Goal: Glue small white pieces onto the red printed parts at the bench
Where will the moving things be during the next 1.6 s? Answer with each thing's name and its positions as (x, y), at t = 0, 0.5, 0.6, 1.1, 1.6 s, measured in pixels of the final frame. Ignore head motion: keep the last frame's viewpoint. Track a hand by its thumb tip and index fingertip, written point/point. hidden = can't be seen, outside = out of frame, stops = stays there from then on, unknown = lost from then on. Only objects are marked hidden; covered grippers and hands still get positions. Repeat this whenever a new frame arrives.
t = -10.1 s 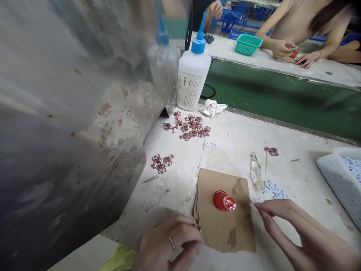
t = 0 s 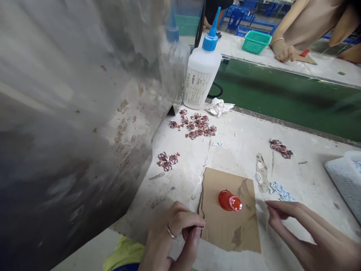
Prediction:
red printed part: (197, 230) (202, 229) (202, 228) (203, 231) (208, 238)
small white piece: hidden hidden hidden (258, 205) (242, 206)
left hand: (191, 226)/(205, 229) (197, 229)/(209, 227) (198, 229)/(210, 222) (208, 238)/(212, 227) (219, 246)/(212, 237)

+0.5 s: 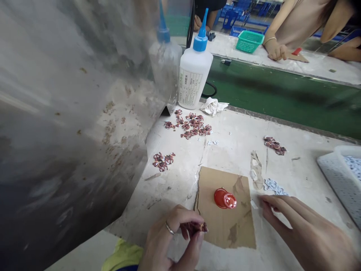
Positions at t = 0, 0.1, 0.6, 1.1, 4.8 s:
red printed part: (197, 227) (197, 227) (198, 230) (203, 237) hidden
small white piece: hidden hidden (253, 202) (238, 203) hidden
left hand: (193, 228)/(204, 225) (194, 228)/(204, 220) (204, 237)/(207, 225) (214, 243)/(207, 235) unknown

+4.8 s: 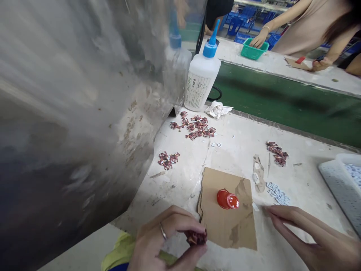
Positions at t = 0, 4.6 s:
right hand: (273, 223)/(268, 213) (267, 203)/(262, 198)

